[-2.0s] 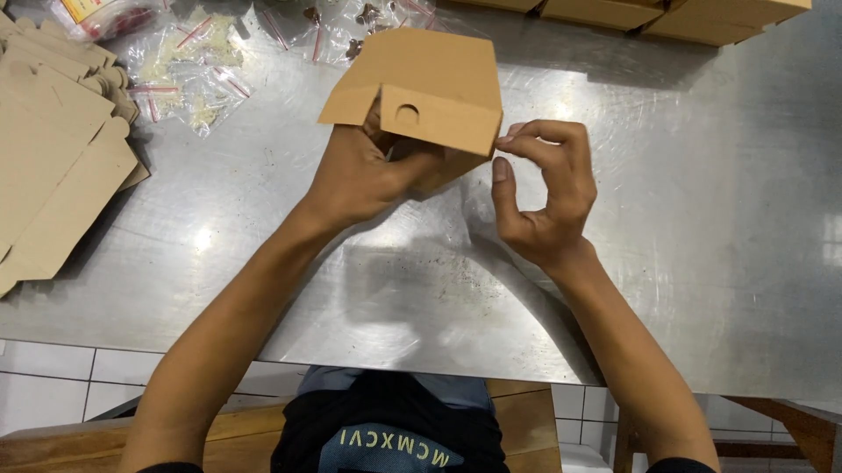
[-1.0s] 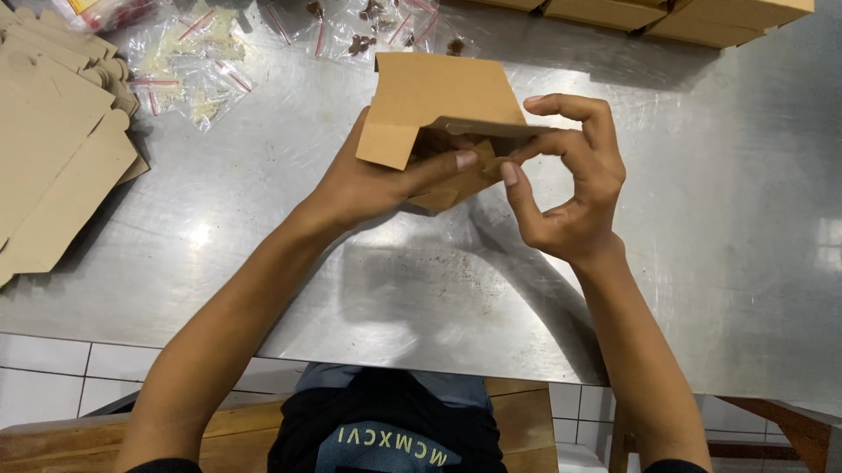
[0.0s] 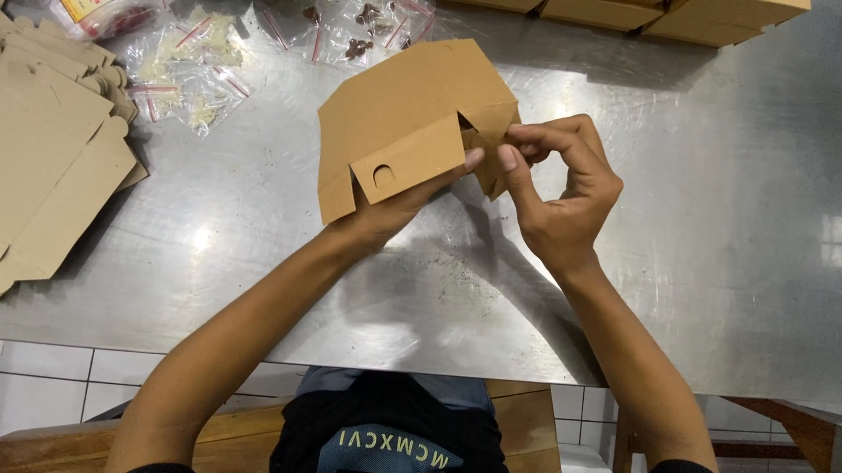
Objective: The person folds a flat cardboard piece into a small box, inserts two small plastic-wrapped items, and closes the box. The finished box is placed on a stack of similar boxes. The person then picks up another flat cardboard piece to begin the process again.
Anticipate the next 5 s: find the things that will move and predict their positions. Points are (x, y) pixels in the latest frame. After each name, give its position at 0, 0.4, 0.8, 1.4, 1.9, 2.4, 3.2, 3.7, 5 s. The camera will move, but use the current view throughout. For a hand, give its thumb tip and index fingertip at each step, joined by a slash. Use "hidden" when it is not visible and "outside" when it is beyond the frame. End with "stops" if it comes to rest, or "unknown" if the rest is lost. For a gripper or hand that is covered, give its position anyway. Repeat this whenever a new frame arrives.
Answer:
brown cardboard box with hinged lid: (418, 125) (434, 121) (436, 126) (429, 117) (417, 106) (414, 97) (423, 96) (434, 111) (444, 87)
left hand: (489, 146)/(469, 135) (480, 169)/(469, 137) (477, 161)/(461, 114) (481, 145)/(458, 117) (463, 126)/(446, 108) (464, 143)/(450, 120) (415, 158)/(435, 155) (455, 178)/(449, 181) (483, 161)/(486, 142)
right hand: (500, 144)/(509, 133) (501, 142)/(520, 146) (509, 143)/(530, 154) (510, 147)/(512, 146) (483, 167)/(497, 168) (496, 150)/(504, 153) (509, 141)/(531, 122) (470, 183)/(459, 153) (496, 166)/(501, 147)

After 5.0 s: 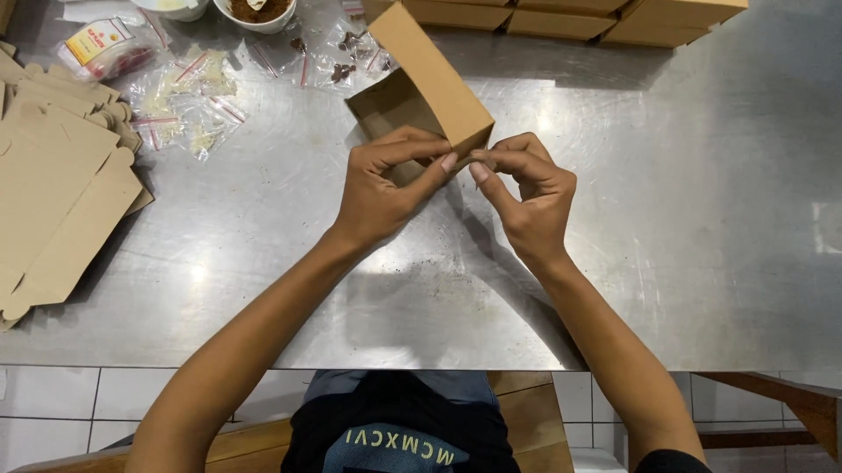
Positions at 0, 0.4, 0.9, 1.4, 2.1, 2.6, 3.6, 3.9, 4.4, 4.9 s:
brown cardboard box with hinged lid: (418, 99) (407, 106) (399, 118) (404, 121) (402, 119) (405, 118) (409, 118) (449, 125) (494, 132) (492, 134)
left hand: (459, 161)/(459, 144) (462, 162)/(460, 148) (464, 174)/(463, 162) (467, 177)/(466, 165) (467, 170)/(464, 159) (465, 167)/(463, 154) (462, 178)/(449, 149) (452, 160)/(428, 113) (408, 119)/(408, 103) (419, 127)/(419, 114)
right hand: (472, 165)/(475, 148) (478, 158)/(485, 151) (488, 151)/(490, 145) (484, 156)/(491, 151) (470, 168)/(477, 150) (468, 165)/(472, 158) (456, 179)/(494, 139) (497, 149)/(551, 102) (574, 116)/(599, 78) (489, 172)/(483, 162)

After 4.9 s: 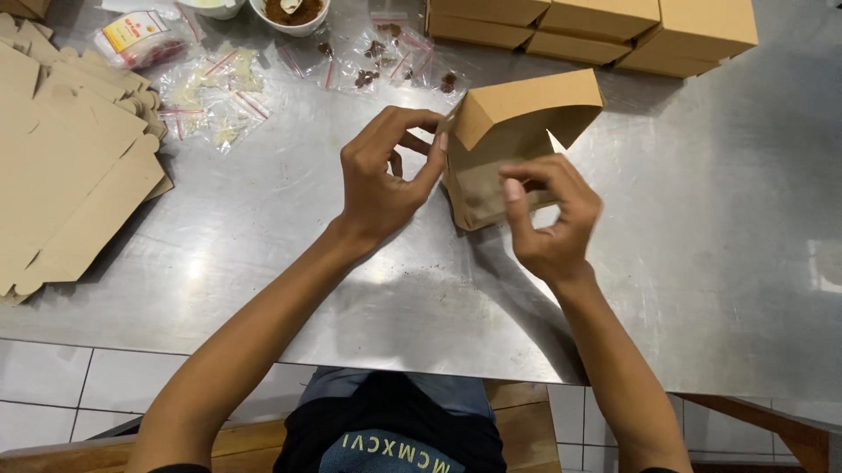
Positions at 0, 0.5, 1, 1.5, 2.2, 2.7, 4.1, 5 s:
brown cardboard box with hinged lid: (513, 145) (527, 154) (530, 159) stops
left hand: (443, 134)/(445, 121) (471, 169)/(475, 161) (478, 172)/(485, 161) (477, 167)/(482, 156) (482, 175)/(483, 161) (480, 171)/(483, 160) (481, 172)/(485, 160) (464, 159)/(468, 150)
right hand: (507, 182)/(502, 172) (496, 175)/(497, 176) (507, 182)/(500, 182) (510, 184)/(505, 186) (488, 180)/(496, 176) (489, 181)/(496, 176) (490, 177)/(497, 169) (490, 182)/(482, 161)

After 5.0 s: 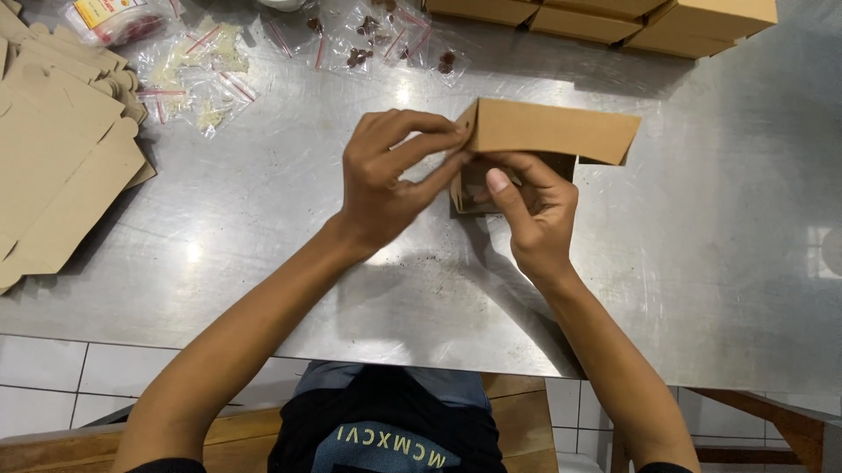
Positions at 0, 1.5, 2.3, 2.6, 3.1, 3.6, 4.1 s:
brown cardboard box with hinged lid: (533, 150) (452, 147) (431, 154) (420, 164) (413, 155) (405, 175) (394, 162)
left hand: (462, 147)/(466, 137) (396, 83)/(400, 80) (372, 87)/(355, 82) (365, 79)/(378, 75) (357, 84)/(350, 116) (381, 153)/(373, 91) (373, 136)/(364, 66)
right hand: (489, 172)/(482, 149) (415, 237)/(391, 242) (414, 255)/(386, 263) (414, 259)/(383, 270) (401, 240)/(378, 250) (442, 102)/(448, 96) (458, 73)/(464, 59)

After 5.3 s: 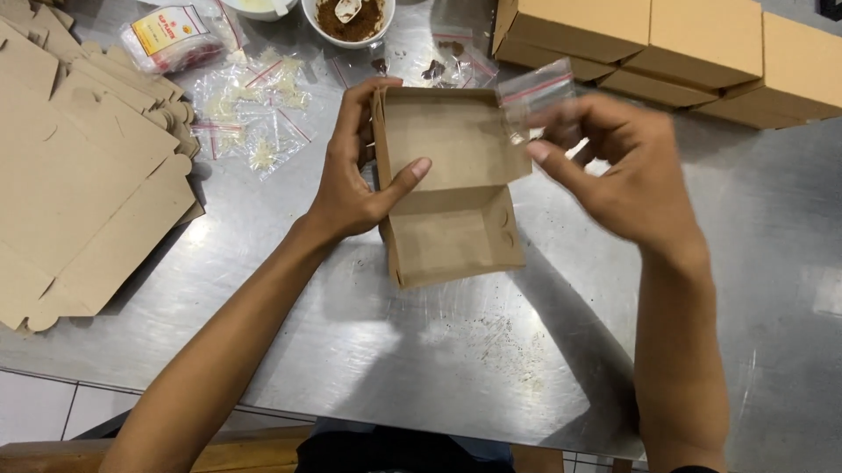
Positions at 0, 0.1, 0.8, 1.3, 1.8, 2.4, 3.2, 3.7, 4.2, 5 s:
brown cardboard box with hinged lid: (450, 187) (449, 181) (440, 167) (442, 168) (445, 171) (442, 173) (476, 171) (472, 176) (433, 210) (447, 186)
small zip bag of dark brown pieces: (542, 112) (497, 159) (426, 232) (422, 229) (423, 231) (409, 240) stops
small zip bag of pale shreds: (247, 85) (247, 85) (247, 85) (247, 85) (247, 85) (247, 85) (247, 85) (267, 114) (279, 112) (460, 235)
left hand: (426, 161)/(398, 87) (419, 157)/(390, 84) (406, 156)/(375, 88) (409, 155)/(380, 90) (414, 156)/(383, 89) (414, 159)/(388, 97) (407, 162)/(408, 159) (408, 169)/(407, 169) (409, 169)/(393, 98) (408, 148)/(396, 95)
right hand: (524, 148)/(532, 136) (491, 180)/(488, 170) (416, 243)/(412, 229) (443, 234)/(419, 220) (431, 252)/(413, 236) (398, 251)/(388, 219) (291, 138)/(316, 118) (287, 119)/(292, 127) (337, 145)/(355, 144) (476, 264)/(491, 269)

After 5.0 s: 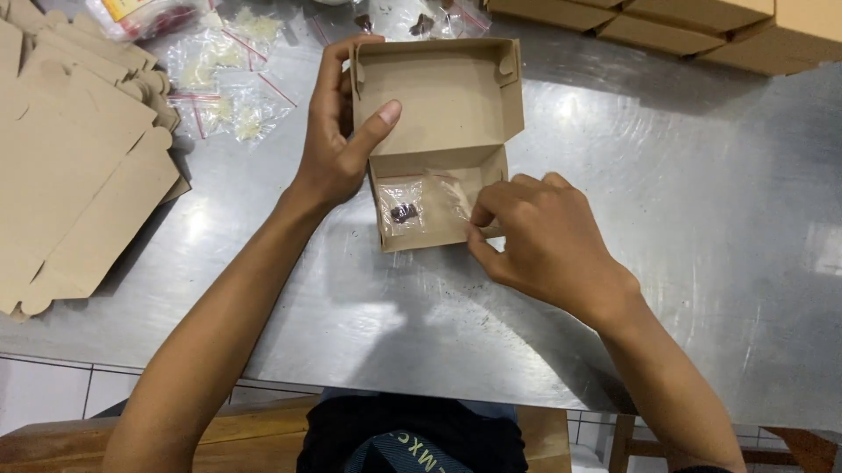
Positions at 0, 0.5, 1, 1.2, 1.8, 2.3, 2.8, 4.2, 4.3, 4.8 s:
brown cardboard box with hinged lid: (438, 145) (440, 142) (442, 140) (443, 144) (445, 146) (445, 147) (451, 151) (541, 133) (530, 131) (514, 145)
small zip bag of dark brown pieces: (403, 209) (403, 209) (403, 209) (403, 209) (403, 209) (403, 209) (403, 209) (459, 148) (456, 141) hidden
small zip bag of pale shreds: (454, 197) (442, 199) (443, 198) (444, 199) (445, 211) (445, 210) (447, 207) (495, 187) (491, 182) hidden
left hand: (394, 105)/(378, 46) (396, 106)/(380, 44) (397, 106)/(382, 43) (399, 110)/(384, 45) (401, 113)/(384, 50) (404, 116)/(387, 51) (410, 118)/(393, 49) (499, 244)/(463, 109) (507, 238)/(443, 98) (510, 250)/(481, 115)
right hand: (472, 228)/(487, 233) (444, 240)/(429, 222) (441, 227)/(450, 223) (442, 228)/(449, 223) (459, 201)/(448, 196) (447, 232)/(449, 212) (448, 230)/(446, 194) (571, 188)/(602, 142) (558, 196)/(593, 151) (538, 218)/(567, 169)

